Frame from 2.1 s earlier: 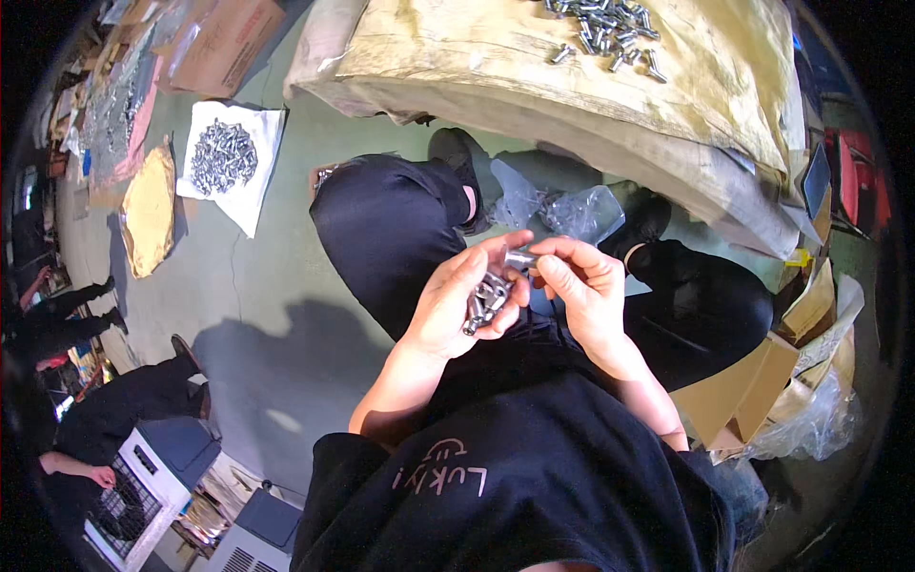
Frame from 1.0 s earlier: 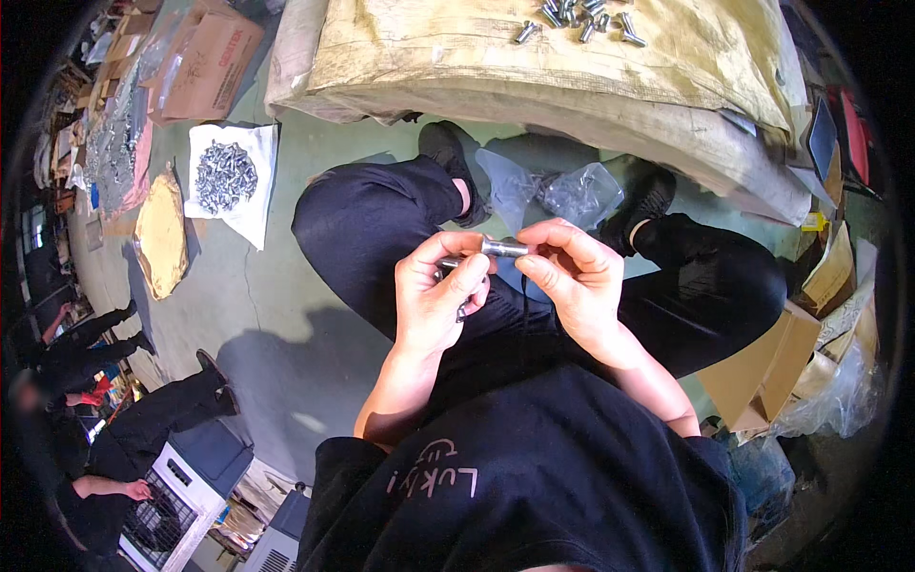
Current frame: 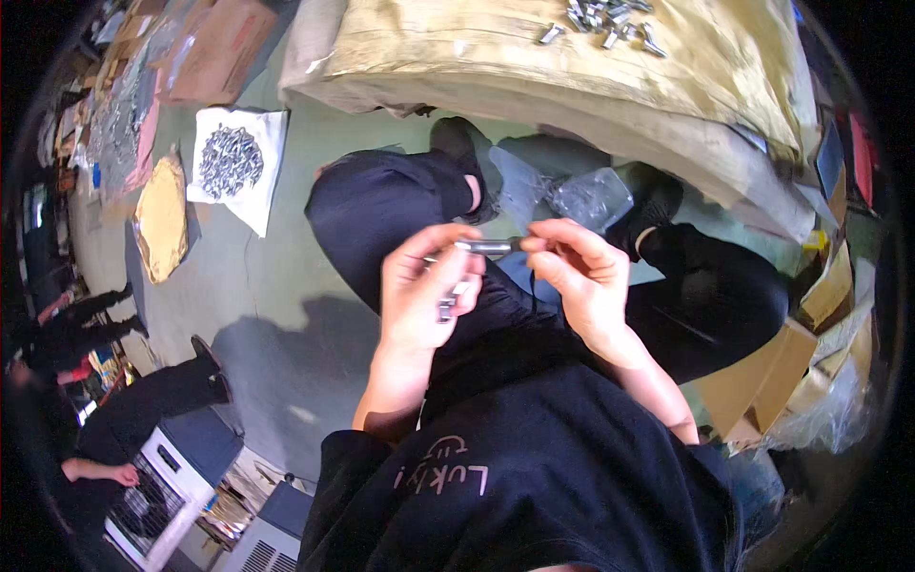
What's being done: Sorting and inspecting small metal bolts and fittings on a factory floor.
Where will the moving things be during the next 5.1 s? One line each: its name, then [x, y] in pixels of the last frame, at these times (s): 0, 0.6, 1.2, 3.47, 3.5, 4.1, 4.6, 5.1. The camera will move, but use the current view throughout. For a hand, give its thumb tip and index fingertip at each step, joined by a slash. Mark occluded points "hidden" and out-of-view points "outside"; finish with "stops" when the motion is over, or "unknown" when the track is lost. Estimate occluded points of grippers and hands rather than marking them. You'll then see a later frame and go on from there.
handful of steel bolts: [446, 297] [342, 241] [460, 302] [484, 270] [484, 270] [485, 278] [486, 275] [490, 281]
left hand: [457, 247]/[471, 233] [323, 223]/[332, 223] [435, 244]/[481, 216] [524, 264]/[526, 219] [524, 265]/[527, 220] [521, 259]/[523, 220] [527, 268]/[524, 219] [531, 260]/[529, 218]
right hand: [537, 261]/[535, 232] [552, 228]/[545, 212] [487, 293]/[482, 259] [569, 255]/[564, 228] [569, 255]/[564, 228] [564, 261]/[562, 234] [571, 255]/[568, 230] [567, 253]/[562, 236]

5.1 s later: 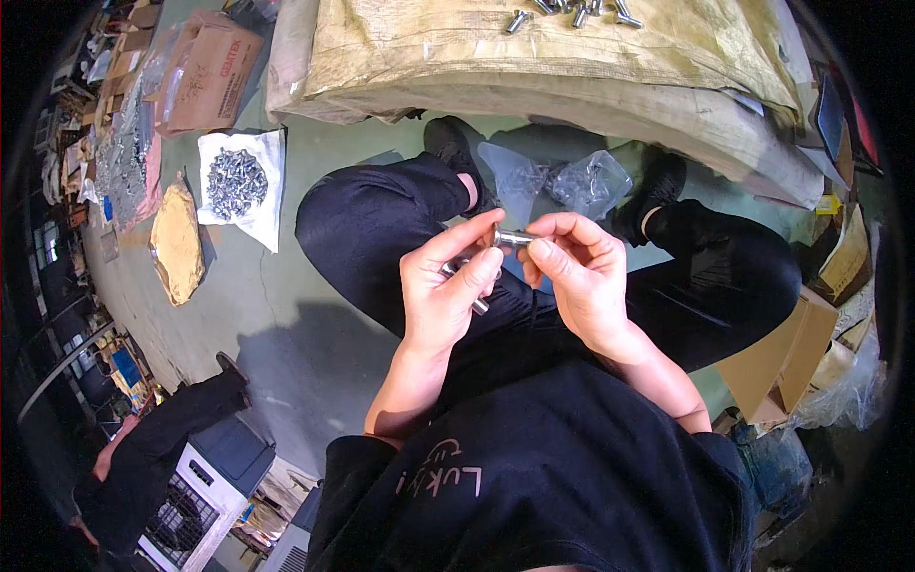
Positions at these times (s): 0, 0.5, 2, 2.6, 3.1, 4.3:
handful of steel bolts: [463, 283] [328, 288] [473, 289] [468, 283] [304, 276] [484, 283]
steel bolt: [515, 237] [319, 243] hidden hidden hidden hidden
steel bolt: hidden hidden [523, 237] [514, 244] [299, 228] hidden
left hand: [502, 257]/[495, 214] [302, 246]/[321, 223] [482, 242]/[504, 228] [490, 252]/[497, 224] [275, 243]/[294, 226] [478, 218]/[523, 219]
right hand: [537, 246]/[532, 228] [549, 244]/[536, 230] [547, 247]/[541, 226] [537, 257]/[537, 237] [557, 240]/[552, 216] [521, 250]/[509, 238]

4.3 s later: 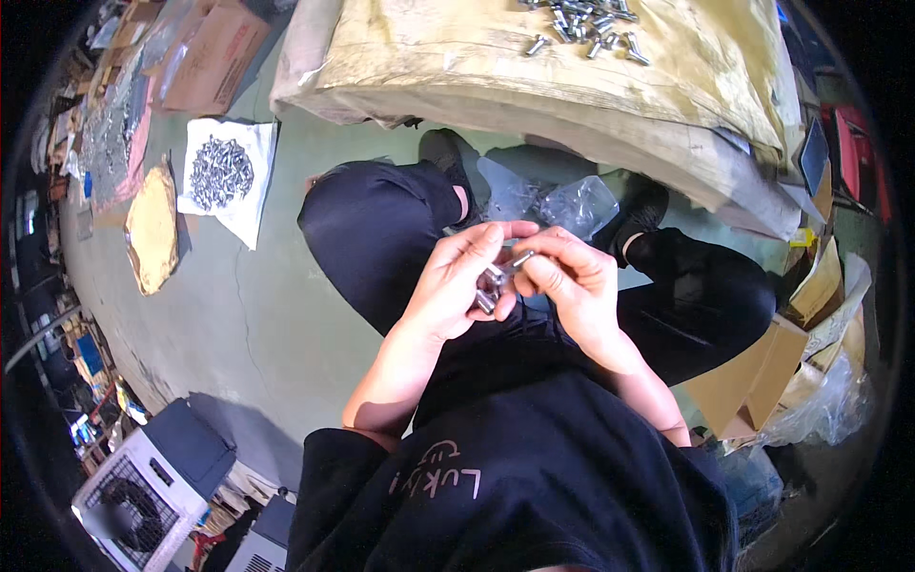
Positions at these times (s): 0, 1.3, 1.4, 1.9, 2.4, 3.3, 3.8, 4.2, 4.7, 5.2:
handful of steel bolts: [489, 290] [319, 246] [313, 244] [419, 308] [465, 298] [466, 303] [469, 304] [469, 309] [468, 309] hidden
steel bolt: hidden hidden hidden [437, 267] [509, 245] [505, 249] [505, 252] stops
left hand: [491, 226]/[529, 232] [299, 227]/[306, 227] [291, 230]/[301, 224] [388, 250]/[422, 196] [484, 257]/[488, 226] [486, 264]/[483, 229] [486, 260]/[486, 233] [491, 272]/[485, 234] [488, 270]/[483, 234] [495, 279]/[488, 240]
right hand: [529, 261]/[518, 248] [539, 235]/[524, 222] [537, 227]/[523, 217] [449, 278]/[438, 261] [525, 256]/[522, 235] [522, 262]/[519, 234] [524, 268]/[523, 241] stops

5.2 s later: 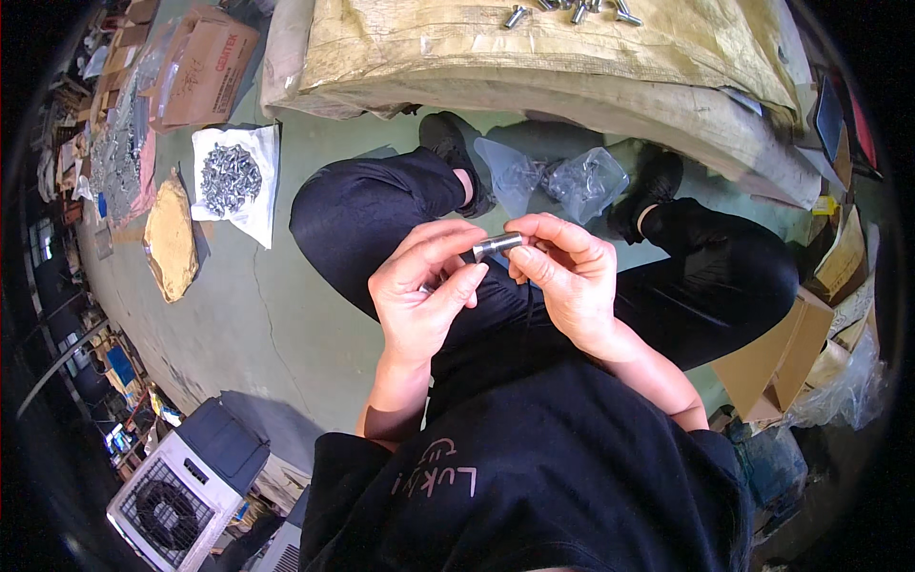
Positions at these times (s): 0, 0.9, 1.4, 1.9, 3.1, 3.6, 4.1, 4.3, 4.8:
steel bolt: [496, 245] [496, 245] [495, 246] [495, 245] [362, 236] hidden hidden hidden hidden
steel bolt: hidden hidden hidden hidden hidden hidden hidden [481, 283] [513, 243]
left hand: [484, 268]/[472, 228] [482, 266]/[471, 228] [480, 263]/[470, 226] [473, 261]/[462, 225] [337, 246]/[344, 217] [305, 232]/[308, 227] [423, 234]/[454, 211] [436, 221]/[484, 206] [486, 258]/[488, 225]
right hand: [519, 254]/[511, 226] [515, 257]/[513, 226] [515, 259]/[513, 227] [516, 260]/[513, 228] [519, 252]/[509, 226] [517, 236]/[503, 222] [462, 299]/[457, 274] [485, 290]/[485, 267] [530, 257]/[526, 229]

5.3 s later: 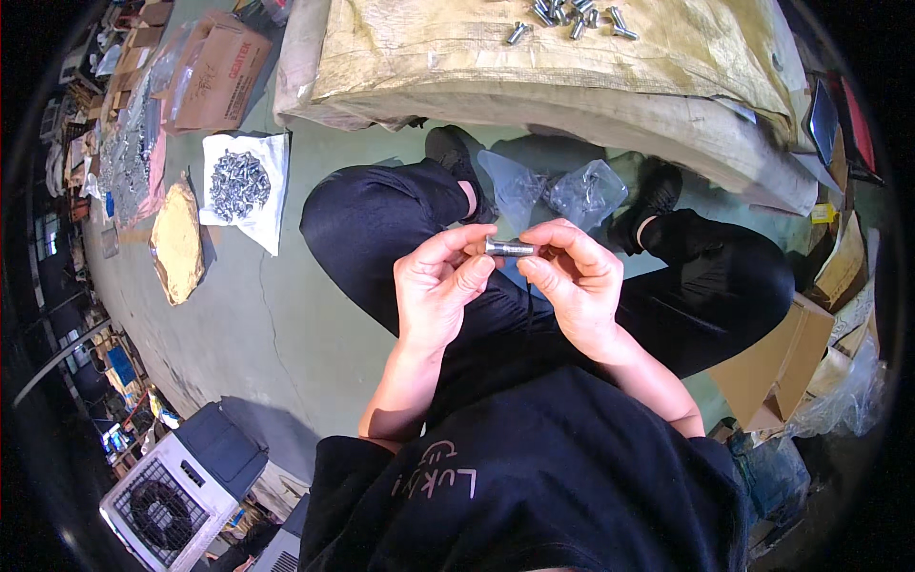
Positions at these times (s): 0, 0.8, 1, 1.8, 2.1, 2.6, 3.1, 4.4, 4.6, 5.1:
steel bolt: hidden hidden hidden hidden [379, 277] [506, 242] [500, 237] [502, 242] [283, 220] hidden
left hand: [491, 262]/[488, 224] [494, 274]/[485, 232] [489, 266]/[484, 231] [313, 243]/[315, 235] [359, 262]/[353, 224] [455, 226]/[473, 197] [476, 241]/[483, 213] [483, 258]/[474, 223] [267, 234]/[269, 217] [349, 219]/[351, 226]
right hand: [524, 266]/[525, 239] [526, 265]/[522, 236] [526, 263]/[522, 237] [513, 234]/[503, 226] [441, 294]/[436, 267] [512, 262]/[509, 240] [519, 256]/[514, 228] [522, 258]/[518, 225] [548, 238]/[543, 203] [532, 224]/[525, 208]

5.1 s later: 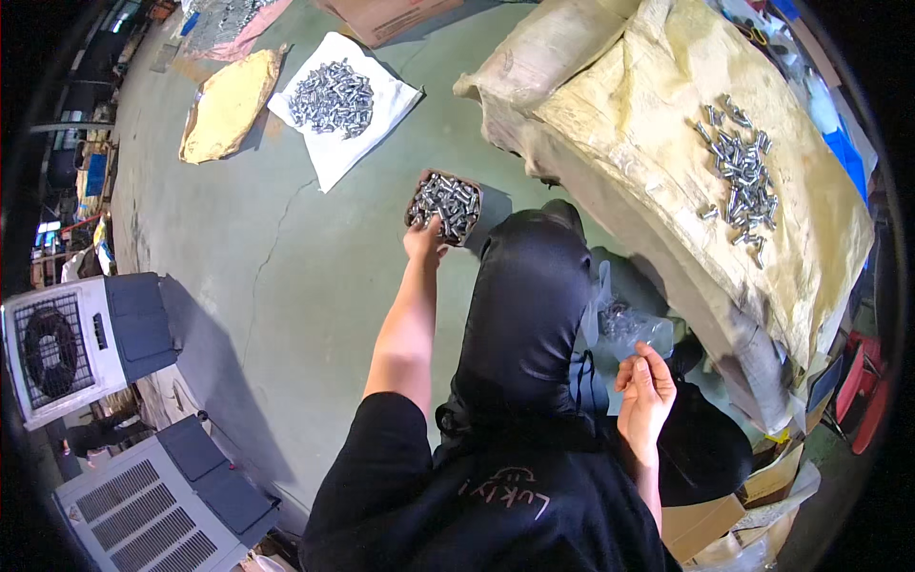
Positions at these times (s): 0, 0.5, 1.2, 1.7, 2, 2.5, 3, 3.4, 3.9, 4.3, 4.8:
handful of steel bolts: hidden hidden hidden hidden hidden [711, 165] [703, 127] [706, 146] [712, 155] [729, 203] [696, 333]
left hand: [437, 217]/[429, 222] [431, 111]/[424, 97] [750, 146]/[746, 120] [765, 155]/[767, 141] [743, 168]/[744, 156] [734, 195]/[741, 164] [710, 137]/[706, 128] [704, 122]/[723, 133] [721, 123]/[735, 137] [737, 165]/[749, 194] [712, 290]/[725, 310]
right hand: [642, 361]/[640, 344] [646, 348]/[644, 334] [662, 386]/[662, 369] [653, 389]/[652, 366] [658, 386]/[657, 363] [643, 380]/[642, 368] [644, 381]/[643, 368] [644, 379]/[644, 367] [645, 378]/[644, 368] [658, 366]/[661, 356] [720, 354]/[719, 335]

